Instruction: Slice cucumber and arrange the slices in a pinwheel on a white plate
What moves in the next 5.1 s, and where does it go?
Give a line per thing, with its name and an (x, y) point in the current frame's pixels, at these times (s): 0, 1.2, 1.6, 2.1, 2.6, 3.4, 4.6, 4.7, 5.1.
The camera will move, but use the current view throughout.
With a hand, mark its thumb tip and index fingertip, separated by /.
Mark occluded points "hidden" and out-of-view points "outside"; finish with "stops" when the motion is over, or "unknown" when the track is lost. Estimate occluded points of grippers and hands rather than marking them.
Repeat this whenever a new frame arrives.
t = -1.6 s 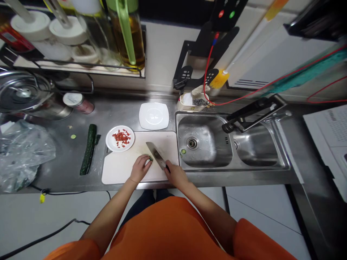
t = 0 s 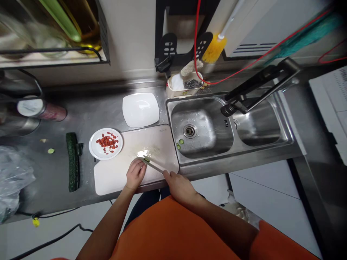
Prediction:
kitchen knife with black handle: (155, 166) (154, 165) (152, 164) (149, 162) (148, 159) (154, 162) (153, 164) (153, 164) (151, 162)
right hand: (173, 182)/(166, 176) (172, 180)/(166, 176) (169, 176)/(164, 175) (165, 172)/(161, 172) (163, 170)/(159, 169) (170, 174)/(163, 168) (169, 177)/(164, 176) stops

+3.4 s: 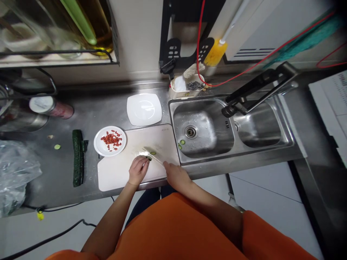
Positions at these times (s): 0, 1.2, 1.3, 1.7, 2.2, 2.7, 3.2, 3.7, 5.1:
kitchen knife with black handle: (156, 160) (155, 162) (155, 162) (154, 160) (152, 159) (149, 156) (155, 159) (156, 164) (151, 159)
right hand: (171, 172)/(165, 166) (170, 174)/(166, 174) (170, 174)/(166, 174) (169, 173)/(164, 172) (166, 170)/(162, 170) (162, 167)/(159, 166) (170, 172)/(165, 169) (173, 178)/(167, 175) (165, 170)/(161, 169)

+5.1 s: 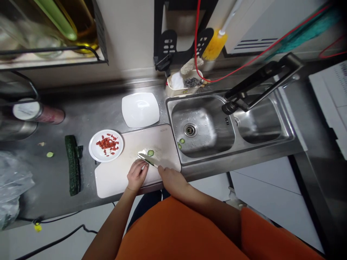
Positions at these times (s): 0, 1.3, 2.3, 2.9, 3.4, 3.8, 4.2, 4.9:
kitchen knife with black handle: (150, 162) (156, 165) (156, 167) (156, 166) (154, 164) (152, 163) (149, 161) (146, 157)
right hand: (166, 173)/(161, 172) (173, 177)/(168, 176) (174, 179)/(169, 178) (173, 179)/(168, 178) (170, 177)/(166, 176) (168, 174)/(163, 174) (165, 171)/(161, 171) (158, 167)/(154, 164)

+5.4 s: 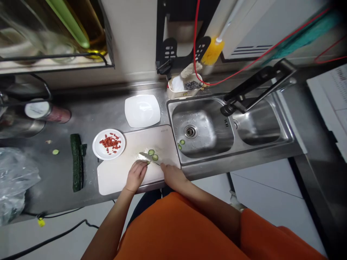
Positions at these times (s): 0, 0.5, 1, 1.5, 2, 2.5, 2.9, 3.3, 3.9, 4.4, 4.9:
kitchen knife with black handle: (152, 160) (158, 169) (163, 160) (158, 167) (157, 166) (160, 158) (155, 159) stops
long dark green cucumber: (77, 162) (77, 162) (77, 162) (77, 162) (74, 163) (119, 174) (123, 175) (127, 179) stops
short cucumber stub: (146, 162) (181, 139) hidden hidden hidden hidden hidden hidden hidden hidden hidden
left hand: (146, 168)/(148, 165) (164, 144)/(162, 135) (157, 160)/(154, 156) (111, 152)/(105, 149) (78, 159)/(69, 161) (124, 175)/(126, 166) (140, 171)/(138, 160) (147, 165)/(147, 157) (147, 165)/(149, 159) stops
right hand: (168, 171)/(163, 168) (167, 172)/(163, 170) (168, 165)/(163, 162) (175, 175)/(169, 174) (171, 171)/(166, 171) (172, 161)/(169, 162) (169, 169)/(163, 165) (170, 173)/(163, 166) (169, 177)/(163, 172) stops

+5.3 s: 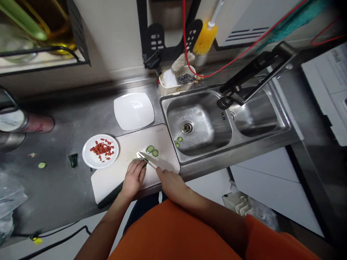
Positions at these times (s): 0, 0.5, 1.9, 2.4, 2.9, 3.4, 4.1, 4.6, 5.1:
right hand: (165, 176)/(159, 172) (158, 170)/(153, 166) (166, 178)/(162, 176) (160, 170)/(155, 168) (169, 181)/(163, 178) (170, 182)/(164, 180) (164, 176)/(159, 172) (159, 170)/(154, 166) (168, 181)/(162, 178)

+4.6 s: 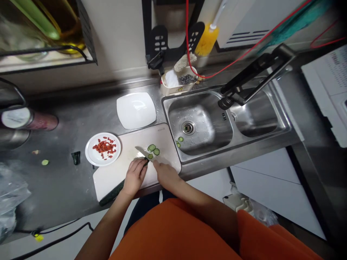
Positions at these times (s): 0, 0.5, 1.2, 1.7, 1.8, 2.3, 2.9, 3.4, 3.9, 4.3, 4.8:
kitchen knife with black handle: (147, 156) (154, 164) (152, 162) (147, 156) (147, 155) (150, 160) (151, 166) (154, 168) (162, 166) (161, 166) (159, 171)
long dark green cucumber: (124, 183) (124, 184) (123, 183) (123, 183) (124, 183) (117, 186) (95, 191) (95, 191) (92, 193) stops
left hand: (145, 167)/(148, 161) (146, 167)/(148, 161) (146, 166)/(148, 161) (145, 166)/(148, 161) (145, 166)/(148, 161) (131, 176)/(130, 164) (95, 172)/(78, 170) (100, 173)/(76, 176) (157, 166)/(155, 160) (153, 155)/(151, 148) (149, 151)/(146, 145)
right hand: (161, 169)/(155, 165) (169, 179)/(164, 176) (166, 175)/(161, 173) (160, 170)/(155, 166) (159, 169)/(154, 164) (167, 172)/(160, 167) (167, 174)/(161, 170) (170, 173)/(163, 170) (169, 171)/(161, 168) (169, 171)/(160, 168) (172, 176)/(163, 173)

